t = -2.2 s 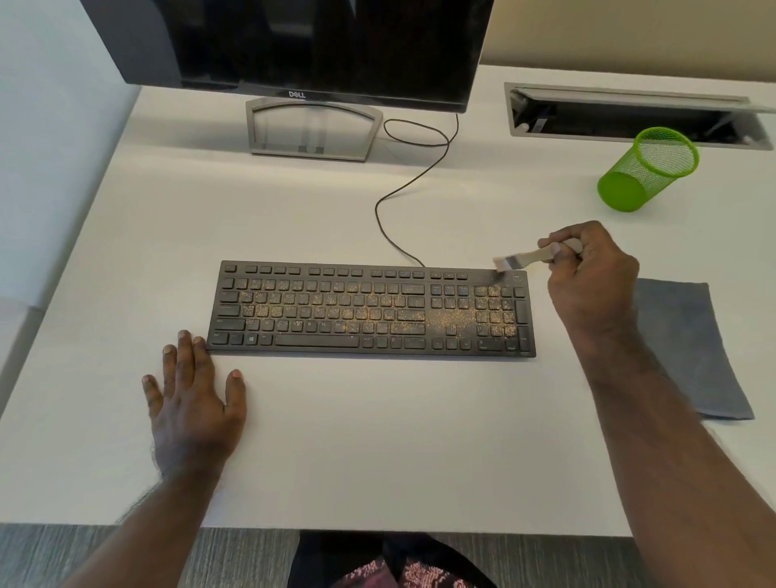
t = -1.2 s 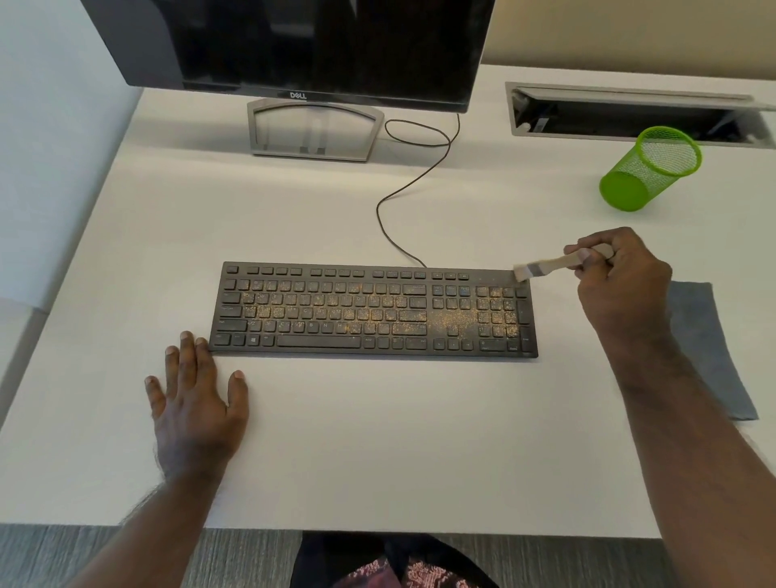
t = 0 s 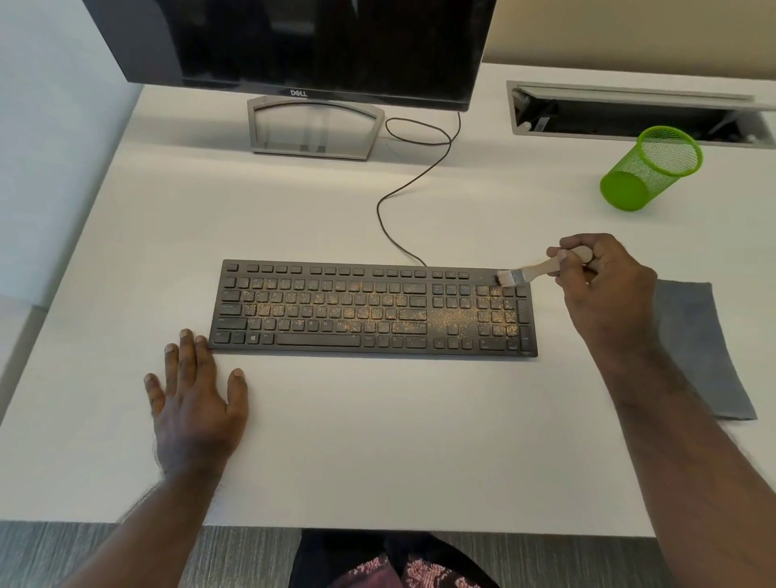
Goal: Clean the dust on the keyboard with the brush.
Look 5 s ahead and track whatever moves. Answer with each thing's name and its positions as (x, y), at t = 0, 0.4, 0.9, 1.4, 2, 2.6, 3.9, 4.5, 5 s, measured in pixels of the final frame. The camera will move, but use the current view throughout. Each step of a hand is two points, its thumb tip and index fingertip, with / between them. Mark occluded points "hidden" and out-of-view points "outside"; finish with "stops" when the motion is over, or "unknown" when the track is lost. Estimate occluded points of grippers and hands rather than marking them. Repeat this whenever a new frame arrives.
small wooden-handled brush: (543, 268) (546, 289) (538, 296) (540, 311) (540, 332) (549, 320) (546, 322) (552, 328) (552, 320)
right hand: (568, 251)/(562, 241) (570, 268)/(559, 262) (561, 280)/(553, 273) (561, 296)/(554, 290) (558, 317)/(550, 311) (570, 304)/(560, 298) (562, 308)/(552, 305) (574, 309)/(563, 304) (575, 309)/(560, 303)

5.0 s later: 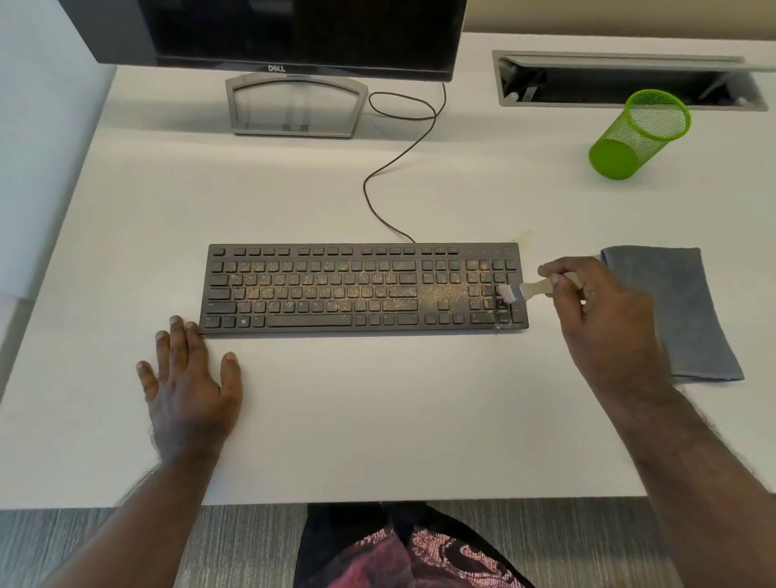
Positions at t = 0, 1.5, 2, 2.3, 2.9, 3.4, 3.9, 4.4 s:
small wooden-handled brush: (540, 287) (549, 309) (534, 323) (545, 320) (522, 304) (511, 303) (527, 302) (537, 287)
right hand: (562, 275)/(547, 270) (574, 303)/(562, 294) (557, 317)/(545, 307) (572, 315)/(558, 306) (547, 296)/(534, 286) (531, 302)/(515, 296) (551, 292)/(534, 288) (560, 278)/(549, 268)

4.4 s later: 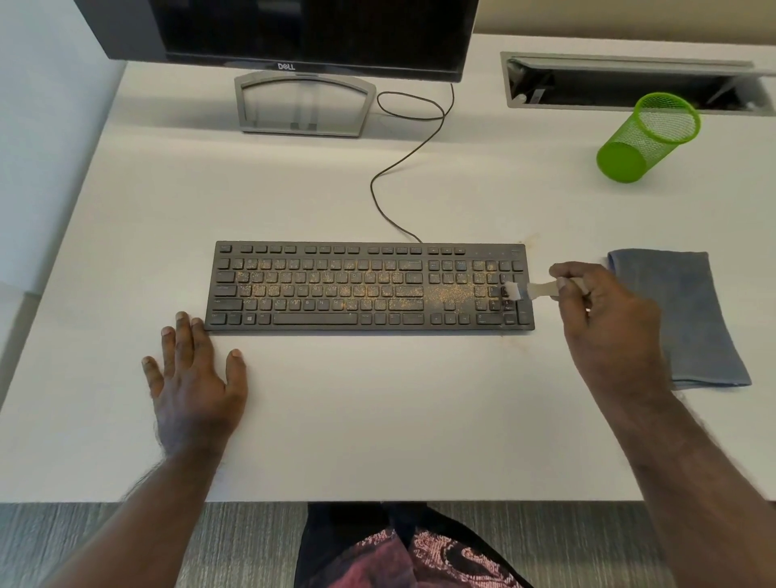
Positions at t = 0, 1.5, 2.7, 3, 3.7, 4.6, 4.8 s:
small wooden-handled brush: (546, 289) (553, 304) (538, 304) (546, 314) (544, 314) (522, 257) (524, 285)
right hand: (569, 280)/(557, 269) (574, 281)/(558, 279) (561, 291)/(548, 286) (568, 299)/(549, 296) (565, 306)/(550, 301) (545, 238)/(527, 235) (542, 256)/(531, 260)

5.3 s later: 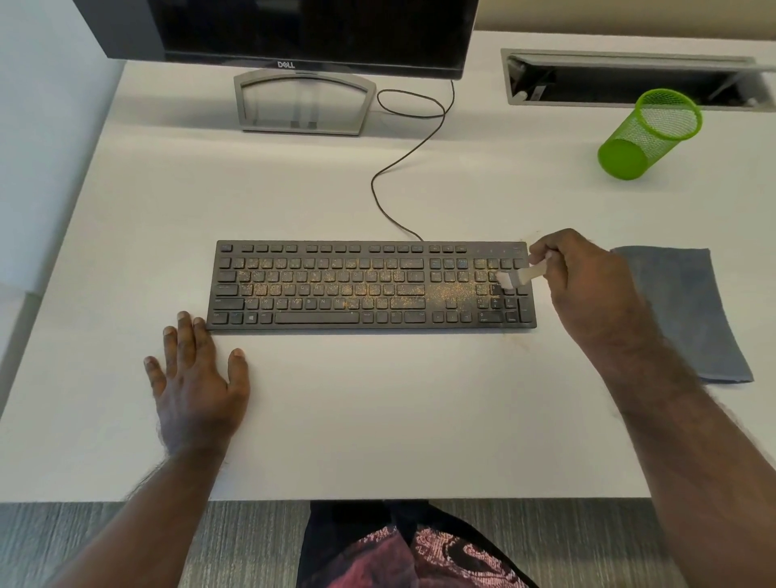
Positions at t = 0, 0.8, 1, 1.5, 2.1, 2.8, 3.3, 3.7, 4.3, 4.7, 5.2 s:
small wooden-handled brush: (531, 272) (535, 272) (530, 274) (558, 248) (551, 288) (546, 288) (525, 255) (529, 306) (528, 303) (545, 294) (514, 254)
right hand: (556, 251)/(534, 255) (557, 266)/(533, 267) (554, 268)/(528, 270) (586, 236)/(565, 230) (578, 262)/(559, 261) (574, 270)/(554, 266) (546, 242)/(530, 238) (550, 289)/(535, 290) (553, 288)/(535, 288) (575, 280)/(559, 268) (536, 250)/(517, 241)

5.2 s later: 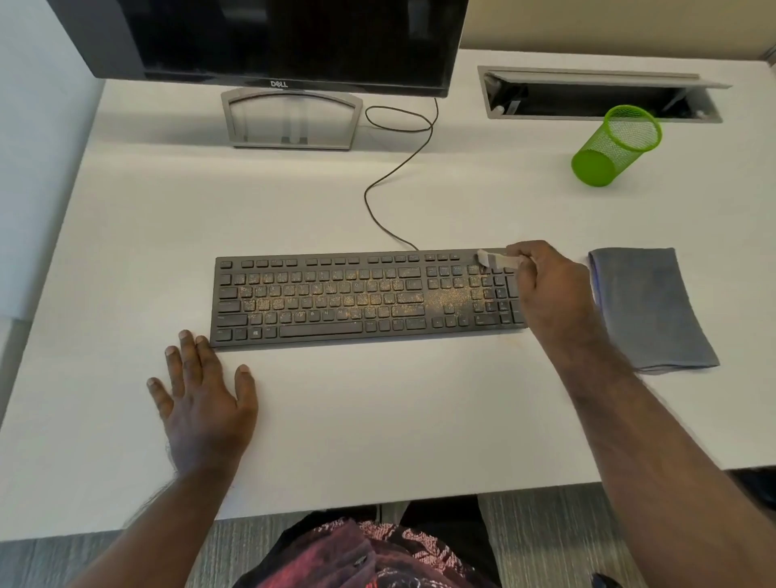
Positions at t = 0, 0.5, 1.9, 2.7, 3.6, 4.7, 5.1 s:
small wooden-handled brush: (508, 261) (506, 262) (516, 300) (522, 323) (493, 295) (491, 285) (488, 293)
right hand: (528, 256)/(510, 248) (533, 251)/(513, 244) (540, 294)/(517, 291) (541, 308)/(520, 310) (524, 301)/(485, 296) (509, 261)/(495, 263) (505, 269)/(490, 272)

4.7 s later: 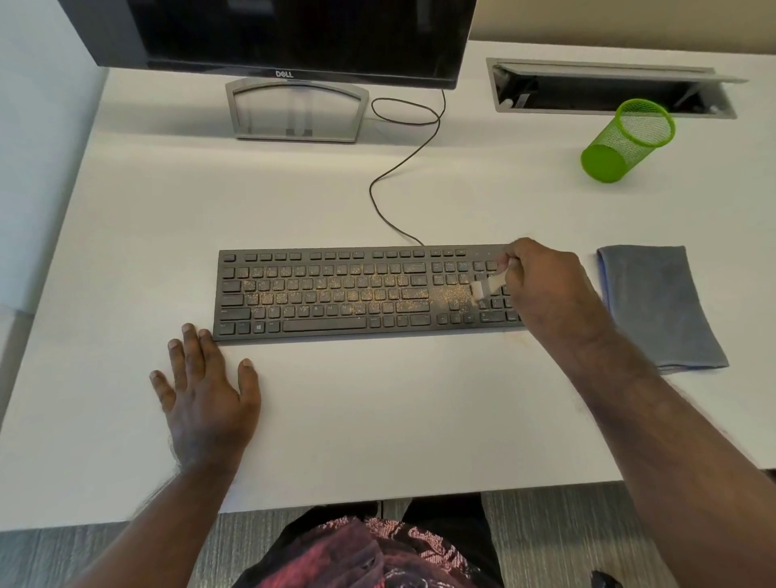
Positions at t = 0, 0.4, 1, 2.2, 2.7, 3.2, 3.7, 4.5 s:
small wooden-handled brush: (497, 281) (495, 289) (498, 309) (521, 281) (521, 288) (507, 287) (496, 300) (528, 300)
right hand: (516, 257)/(501, 259) (512, 265)/(497, 269) (518, 285)/(501, 288) (542, 271)/(525, 268) (546, 286)/(518, 280) (532, 282)/(500, 281) (512, 277)/(497, 278) (545, 291)/(521, 294)

